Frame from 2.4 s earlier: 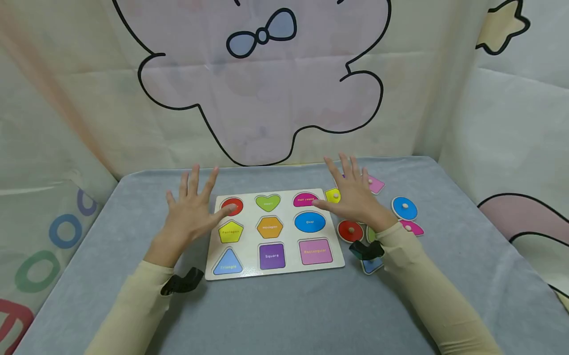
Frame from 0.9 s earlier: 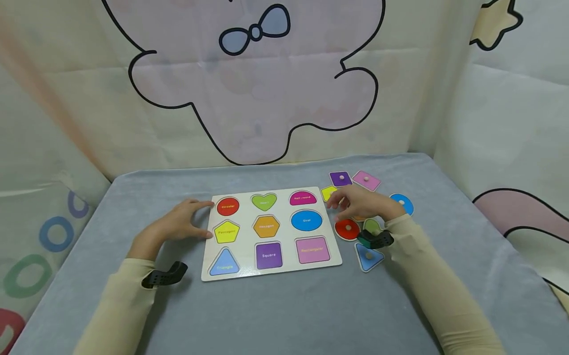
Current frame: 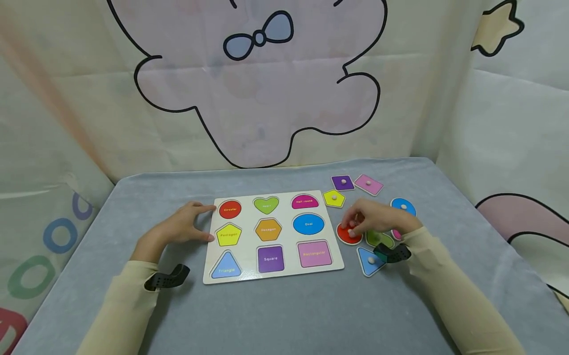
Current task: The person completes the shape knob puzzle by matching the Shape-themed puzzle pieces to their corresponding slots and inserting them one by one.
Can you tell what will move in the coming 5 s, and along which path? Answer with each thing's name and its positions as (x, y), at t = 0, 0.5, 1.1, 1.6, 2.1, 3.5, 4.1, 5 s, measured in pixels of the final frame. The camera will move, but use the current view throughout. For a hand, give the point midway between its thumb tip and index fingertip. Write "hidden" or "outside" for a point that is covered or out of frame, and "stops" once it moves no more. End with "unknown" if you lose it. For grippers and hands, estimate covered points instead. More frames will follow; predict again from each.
red circle puzzle piece: (349, 233) (350, 234) (349, 234) (344, 226) (330, 212) (300, 198) (285, 199) (260, 203)
right hand: (350, 234) (354, 235) (354, 235) (349, 226) (334, 212) (302, 198) (287, 199) (261, 204)

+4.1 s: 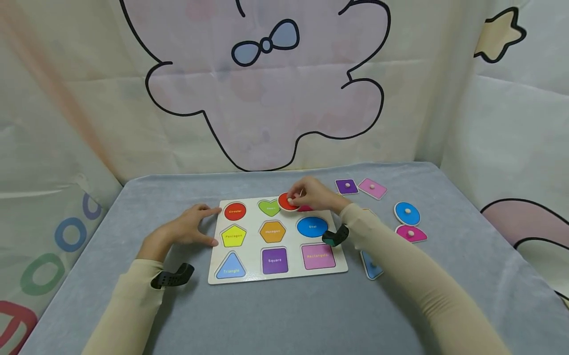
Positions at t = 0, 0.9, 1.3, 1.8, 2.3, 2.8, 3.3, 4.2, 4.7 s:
red circle puzzle piece: (290, 201) (265, 205) (259, 205) (247, 206) (237, 207) stops
right hand: (292, 202) (266, 206) (261, 206) (249, 207) (240, 208) (235, 211) (235, 212) (245, 209) (252, 207)

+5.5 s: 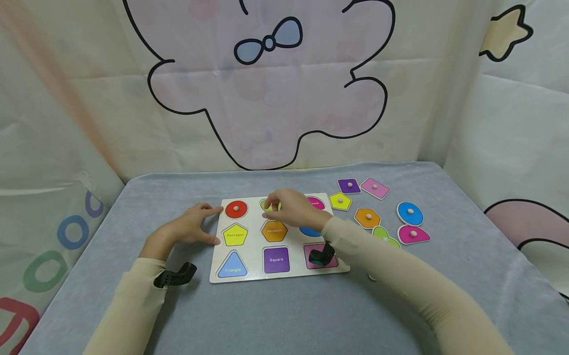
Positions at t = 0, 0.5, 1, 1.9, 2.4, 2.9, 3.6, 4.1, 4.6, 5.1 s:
right hand: (268, 215) (280, 224) (298, 223) (328, 225) (346, 229) (363, 233) (385, 241) (389, 243) (388, 242) (387, 237)

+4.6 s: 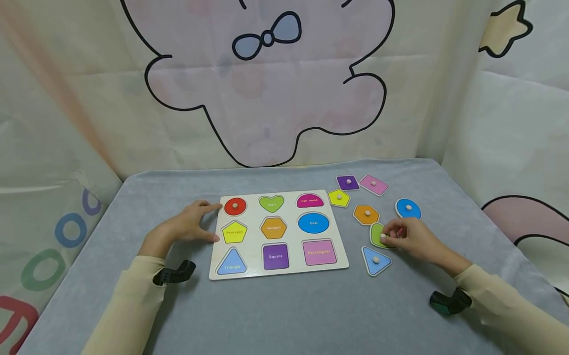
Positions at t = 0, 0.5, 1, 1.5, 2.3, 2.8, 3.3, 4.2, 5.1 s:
green heart puzzle piece: (381, 236) (380, 231) (372, 224) (359, 220) (341, 214) (332, 212) (323, 209) (306, 203) (284, 199)
right hand: (387, 239) (386, 234) (379, 228) (366, 223) (349, 216) (340, 214) (330, 211) (312, 204) (290, 199)

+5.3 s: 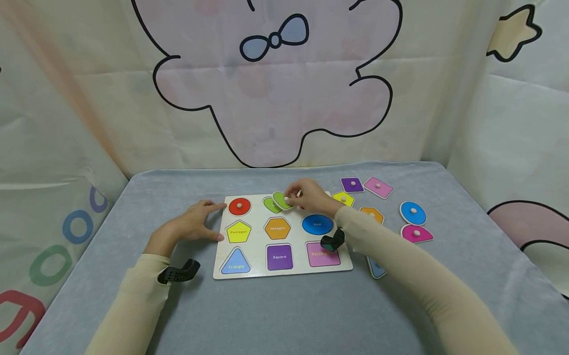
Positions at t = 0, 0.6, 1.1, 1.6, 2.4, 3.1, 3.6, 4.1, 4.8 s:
right hand: (288, 200) (279, 202) (278, 205) (279, 206) (279, 205) (287, 196) (313, 202) (351, 211) (401, 228)

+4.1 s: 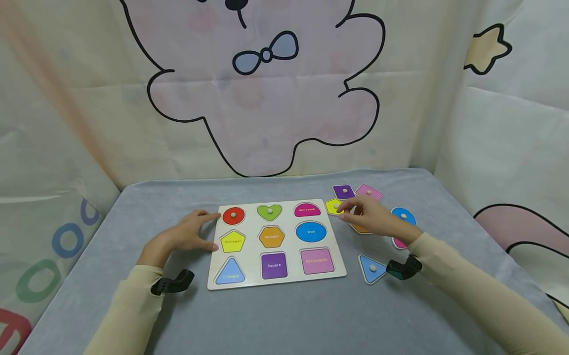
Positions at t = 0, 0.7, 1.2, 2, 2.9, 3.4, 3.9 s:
magenta semicircle puzzle piece: (401, 243) (401, 243) (407, 239) (406, 238) (393, 232) (377, 226) (360, 218)
right hand: (343, 217) (392, 232) (410, 238) (412, 240) (399, 235) (383, 229) (365, 221)

